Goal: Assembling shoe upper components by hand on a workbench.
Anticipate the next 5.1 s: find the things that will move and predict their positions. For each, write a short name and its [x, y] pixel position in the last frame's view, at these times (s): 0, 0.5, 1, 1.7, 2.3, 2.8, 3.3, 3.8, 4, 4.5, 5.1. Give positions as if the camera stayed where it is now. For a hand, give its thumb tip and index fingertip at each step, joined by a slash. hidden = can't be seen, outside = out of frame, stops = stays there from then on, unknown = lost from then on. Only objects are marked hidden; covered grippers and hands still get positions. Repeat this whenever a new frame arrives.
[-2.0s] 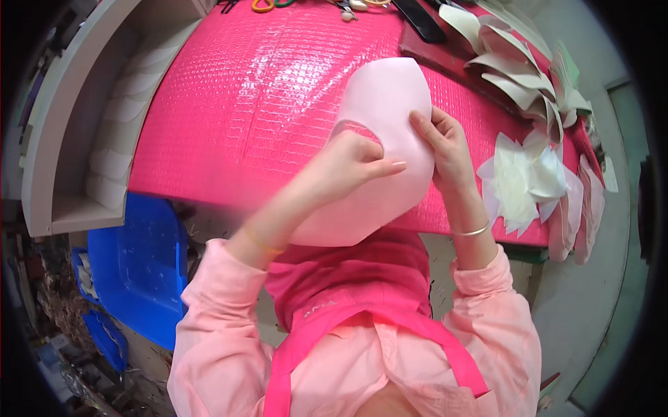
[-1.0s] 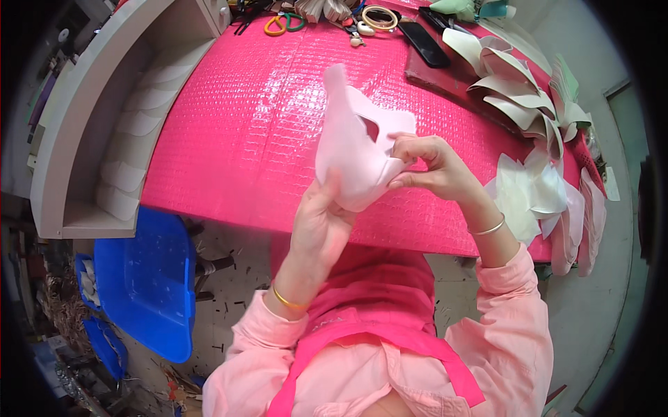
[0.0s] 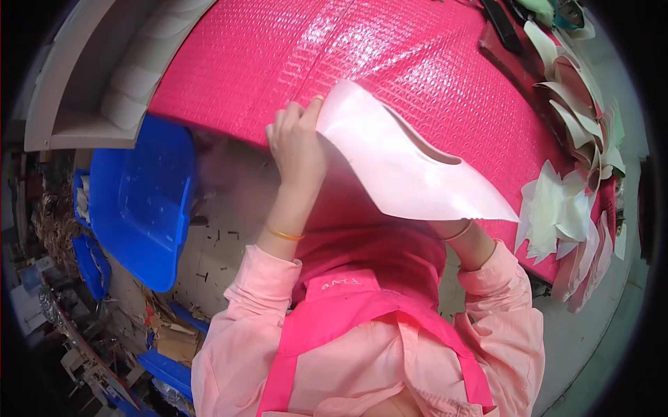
pink satin shoe upper: [402, 167] [432, 136] [395, 74] [388, 92] [385, 86] [423, 86] [618, 225] [602, 236] [594, 240] [577, 250] [577, 250]
stack of cream shoe uppers: [572, 99] [572, 99] [572, 99] [572, 99] [572, 99] [572, 99] [572, 99] [573, 109] [558, 108] [548, 109] [500, 92]
left hand: [318, 117]/[320, 92] [327, 94]/[332, 73] [412, 141]/[413, 167] [449, 142]/[456, 120] [423, 133]/[439, 111] [358, 107]/[374, 84] [402, 142]/[423, 133] [590, 91]/[592, 78] [596, 100]/[588, 84] [572, 63]/[566, 60] [531, 24]/[517, 20]
right hand: [418, 182]/[408, 164] [358, 176]/[351, 135] [458, 131]/[455, 120] [476, 164]/[475, 142] [459, 149]/[453, 112] [474, 180]/[476, 180] [599, 241]/[600, 240] [612, 137]/[617, 119] [601, 112]/[601, 96] [595, 125]/[595, 123] [559, 76]/[558, 56]

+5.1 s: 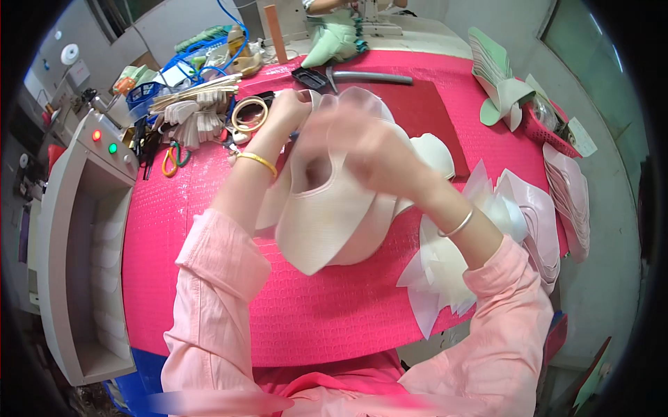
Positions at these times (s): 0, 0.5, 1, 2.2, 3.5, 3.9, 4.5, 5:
pink satin shoe upper with cream backing: [277, 198] [235, 113] [218, 223] [273, 288] [273, 288] [273, 288] [273, 288] [281, 334]
stack of cream shoe uppers: [339, 198] [345, 141] [394, 118] stops
translucent triangular toe stiffener: hidden hidden hidden [443, 250] [487, 286] [513, 388] [329, 258] [271, 302]
left hand: [319, 98]/[310, 106] [168, 89]/[178, 92] [242, 332]/[247, 312] [421, 255]/[431, 199] [431, 271]/[442, 237] [455, 276]/[467, 232] [217, 256]/[212, 237] [262, 330]/[257, 311]
right hand: [350, 153]/[323, 144] [395, 72]/[376, 55] [325, 161]/[326, 144] [438, 243]/[440, 232] [507, 299]/[513, 298] [542, 342]/[542, 337] [359, 252]/[342, 246] [280, 284]/[277, 281]

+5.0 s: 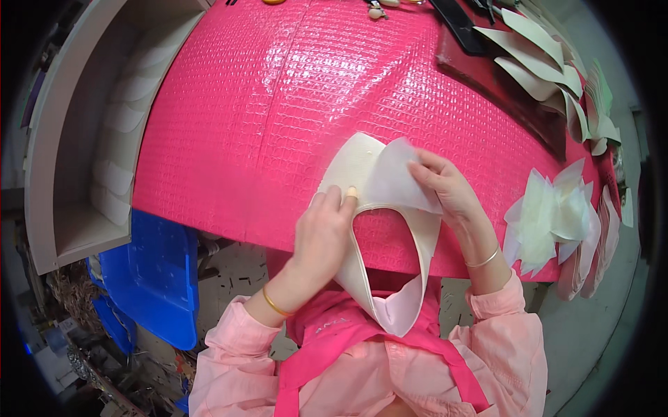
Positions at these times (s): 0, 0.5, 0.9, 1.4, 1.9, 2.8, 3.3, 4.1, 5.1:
pink satin shoe upper with cream backing: [381, 224] [371, 224] [378, 223] [377, 227] [370, 224] [387, 158] stops
translucent triangular toe stiffener: [397, 179] [366, 172] [372, 167] [370, 167] [368, 162] [373, 102] stops
left hand: [350, 212]/[353, 186] [338, 176]/[333, 191] [346, 180]/[334, 166] [331, 217]/[344, 193] [277, 220]/[265, 177] [256, 250]/[280, 232] [265, 326]/[278, 312] [313, 397]/[294, 390] [171, 308]/[194, 299]
right hand: [410, 162]/[395, 157] [378, 154]/[389, 151] [381, 150]/[400, 148] [398, 215]/[396, 172] [401, 206]/[377, 182] [293, 238]/[284, 234] [285, 310]/[297, 307] [320, 387]/[328, 377] [257, 327]/[260, 316]

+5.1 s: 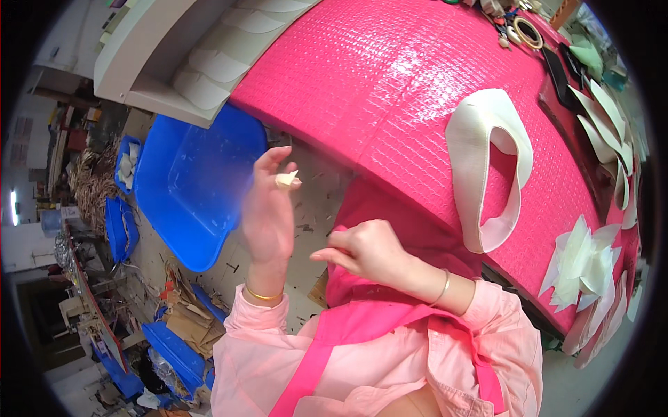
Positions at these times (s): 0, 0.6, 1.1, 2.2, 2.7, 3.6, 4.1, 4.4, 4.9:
pink satin shoe upper with cream backing: [486, 156] [486, 156] [486, 156] [486, 156] [530, 96] [520, 74] [545, 109] [552, 119] [541, 70]
curved white heel stiffener: [200, 90] [200, 90] [204, 87] [585, 185] [621, 179] [614, 139] [631, 126] hidden [606, 80]
left hand: [260, 183]/[294, 184] [309, 190]/[318, 160] [245, 70]/[240, 66] [509, 231]/[581, 118] [559, 124]/[551, 128] [562, 88]/[569, 116] unknown
right hand: [326, 253]/[334, 242] [400, 239]/[403, 201] [502, 180]/[491, 135] [590, 143]/[573, 127] [601, 176]/[610, 154] [583, 139]/[602, 113] [584, 143]/[614, 137] [580, 138]/[616, 138] [533, 121]/[553, 100]

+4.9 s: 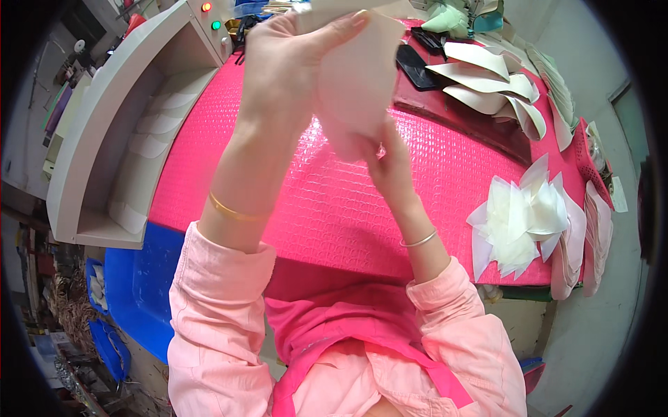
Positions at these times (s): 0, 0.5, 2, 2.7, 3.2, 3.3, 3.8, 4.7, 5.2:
pink satin shoe upper with cream backing: [355, 83] [349, 123] [357, 155] [327, 135] [323, 128] [329, 134] [333, 109] [313, 122] [314, 158]
curved white heel stiffener: [360, 52] [373, 183] [358, 180] [315, 144] [308, 140] [311, 149] [337, 137] [293, 142] hidden
left hand: [344, 18]/[350, 17] [360, 188]/[363, 175] [344, 220]/[345, 208] [293, 129]/[309, 128] [269, 121]/[291, 131] [270, 120]/[292, 132] [358, 180]/[344, 180] [304, 162]/[267, 144] [245, 134]/[249, 161]
right hand: [358, 140]/[365, 107] [400, 187]/[406, 171] [367, 116]/[365, 134] [331, 159]/[328, 152] [324, 167]/[317, 167] [321, 181]/[319, 177] [377, 121]/[350, 135] [291, 166]/[290, 154] [300, 100]/[324, 93]

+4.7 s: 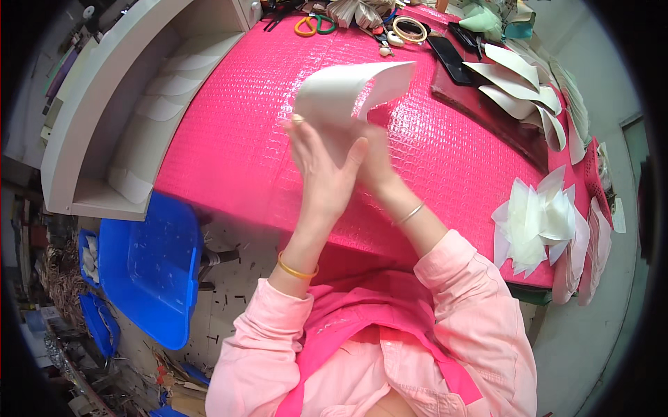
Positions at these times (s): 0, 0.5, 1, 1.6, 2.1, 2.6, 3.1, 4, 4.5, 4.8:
pink satin shoe upper with cream backing: [342, 99] [340, 135] [352, 113] [385, 100] [387, 95] [384, 98] [394, 117] [388, 148] [400, 151] [387, 110]
left hand: [345, 137]/[304, 114] [283, 99]/[279, 130] [264, 73]/[301, 45] [312, 3]/[388, 24] [409, 51]/[412, 57] [358, 158]/[373, 142] [370, 170]/[387, 141] [393, 191]/[396, 173] [399, 181]/[402, 171] [390, 160]/[387, 157]
right hand: [329, 140]/[329, 127] [356, 71]/[377, 69] [392, 118]/[382, 123] [381, 66]/[396, 41] [431, 9]/[416, 11] [440, 42]/[434, 56] [409, 55]/[410, 68] [397, 180]/[377, 132] [446, 178]/[445, 173] [432, 152]/[428, 145]

